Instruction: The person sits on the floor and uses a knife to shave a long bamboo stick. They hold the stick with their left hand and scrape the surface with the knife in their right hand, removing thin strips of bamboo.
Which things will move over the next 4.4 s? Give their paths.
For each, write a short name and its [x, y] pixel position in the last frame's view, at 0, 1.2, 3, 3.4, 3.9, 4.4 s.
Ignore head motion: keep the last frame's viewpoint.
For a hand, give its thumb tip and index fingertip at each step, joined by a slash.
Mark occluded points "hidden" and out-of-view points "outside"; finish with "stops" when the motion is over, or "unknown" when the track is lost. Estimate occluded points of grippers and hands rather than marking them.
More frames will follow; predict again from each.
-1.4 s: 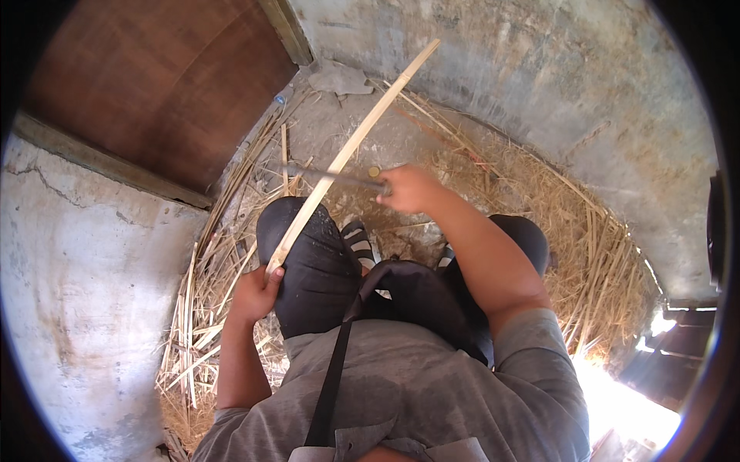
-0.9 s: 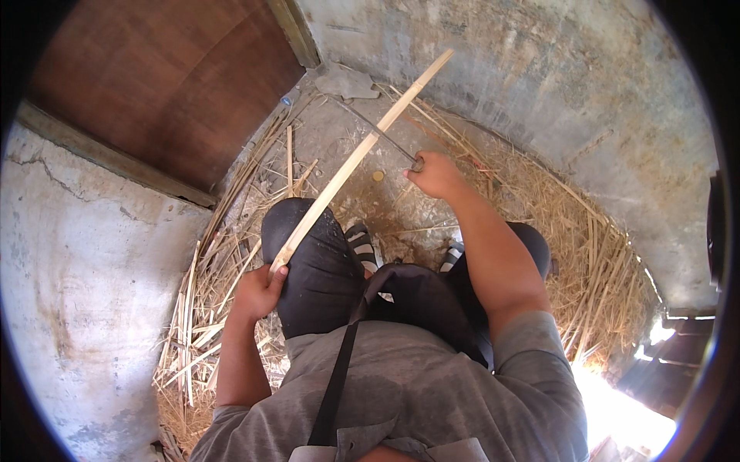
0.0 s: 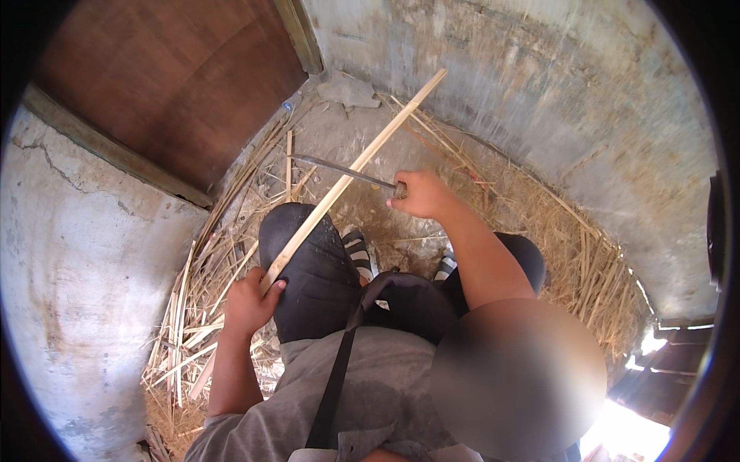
long metal knife: [353, 173] [339, 210] [363, 189] [338, 211] [355, 193] [377, 170]
left hand: [281, 281]/[265, 282] [278, 288]/[268, 302] [281, 282]/[269, 296] stops
right hand: [391, 205]/[402, 190] [388, 224]/[391, 206] [391, 214]/[395, 198] [385, 227]/[384, 209] [392, 216]/[391, 198] [404, 203]/[405, 186]

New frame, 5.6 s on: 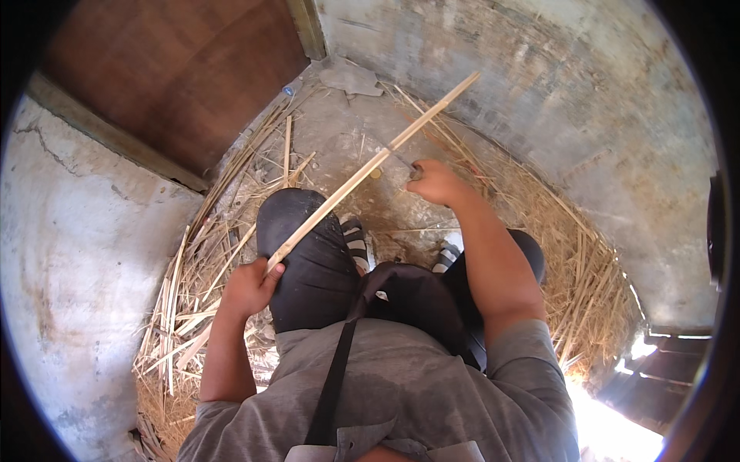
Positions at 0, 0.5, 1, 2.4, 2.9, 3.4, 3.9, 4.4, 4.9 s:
long metal knife: [387, 149] [395, 138] [348, 192] [393, 155] [393, 145] [358, 182] [331, 210] [374, 169] [412, 136]
right hand: [408, 185]/[414, 167] [413, 183]/[421, 167] [391, 214]/[389, 192] [412, 188]/[416, 173] [410, 186]/[418, 173] [393, 207]/[394, 187] [384, 225]/[385, 202] [402, 204]/[405, 183] [424, 175]/[433, 161]

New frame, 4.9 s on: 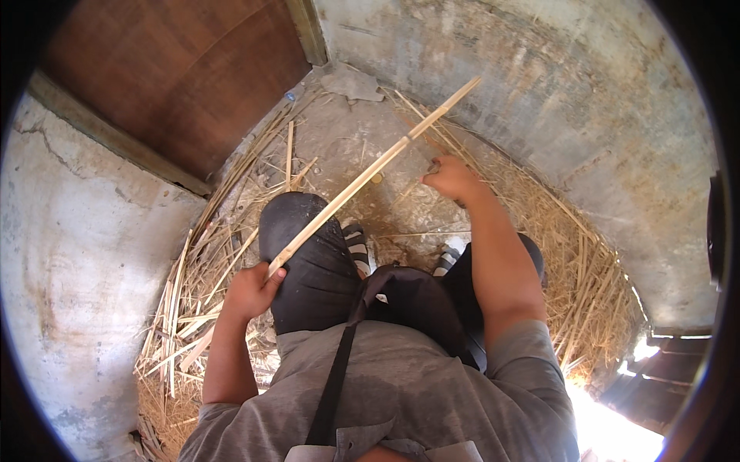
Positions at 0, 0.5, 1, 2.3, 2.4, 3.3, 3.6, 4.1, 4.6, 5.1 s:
long metal knife: [412, 140] [392, 148] [333, 205] [344, 193] [335, 197] [368, 167] [397, 142] [381, 156] [352, 176] [390, 148]
right hand: [423, 179]/[433, 165] [412, 186]/[421, 169] [381, 221]/[382, 204] [385, 220]/[387, 198] [380, 223]/[382, 201] [396, 198]/[405, 177] [411, 183]/[424, 167] [400, 190]/[412, 174] [387, 210]/[392, 188] [405, 188]/[416, 168]

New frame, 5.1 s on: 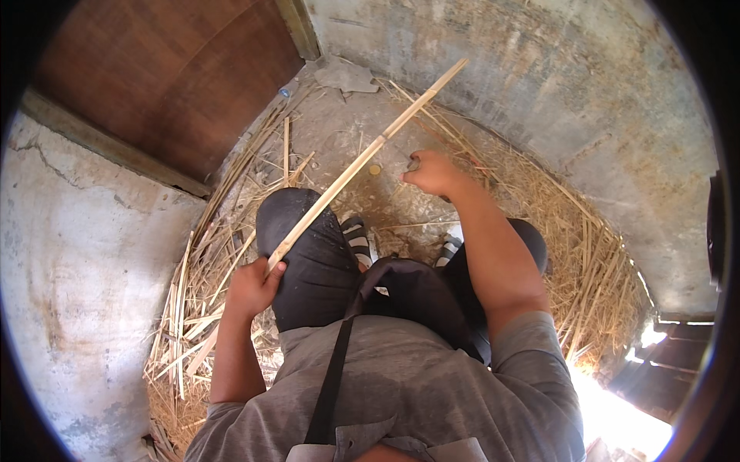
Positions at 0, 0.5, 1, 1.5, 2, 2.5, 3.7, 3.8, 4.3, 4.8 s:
long metal knife: [386, 139] [377, 145] [333, 180] [394, 129] [414, 114] [331, 184] [379, 141] [364, 150] [354, 151] [354, 150]
right hand: [403, 178]/[414, 158] [401, 180]/[408, 161] [378, 209]/[378, 188] [409, 172]/[418, 154] [418, 159]/[432, 148] [375, 206]/[380, 188] [397, 176]/[408, 159] [390, 186]/[398, 169] stops

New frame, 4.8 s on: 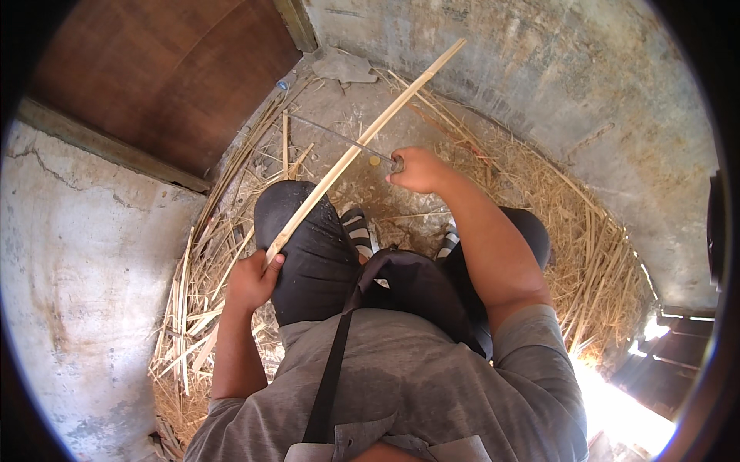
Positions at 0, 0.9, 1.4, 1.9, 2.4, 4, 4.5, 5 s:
long metal knife: [351, 141] [376, 132] [337, 167] [328, 190] [338, 176] [334, 180] [341, 171] [380, 130]
right hand: [390, 179]/[395, 161] [400, 168]/[405, 151] [380, 189]/[382, 171] [380, 203]/[382, 182] [381, 200]/[382, 181] [379, 199]/[383, 180] [380, 200]/[384, 180] [399, 165]/[410, 150]

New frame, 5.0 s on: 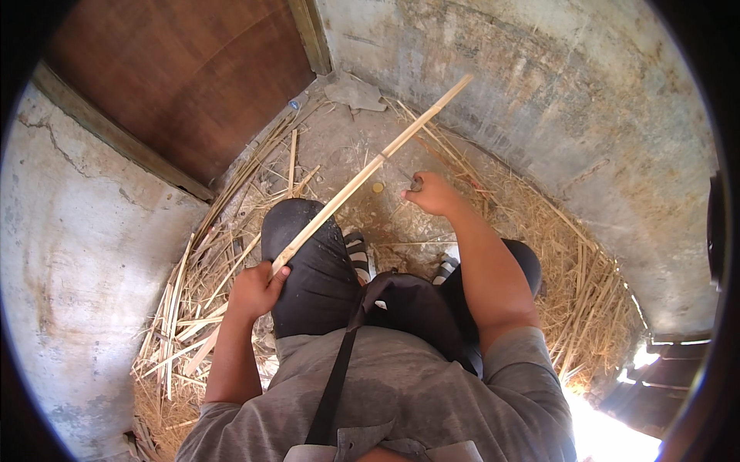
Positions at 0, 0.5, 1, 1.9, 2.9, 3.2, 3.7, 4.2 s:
long metal knife: [387, 159] [355, 186] [356, 178] [391, 154] [327, 217] [397, 152] [328, 216] [358, 179]
right hand: [403, 194]/[414, 180] [387, 219]/[389, 201] [390, 211]/[397, 195] [410, 193]/[419, 178] [373, 234]/[374, 215] [409, 190]/[421, 175] [374, 231]/[375, 214] [388, 213]/[393, 195]

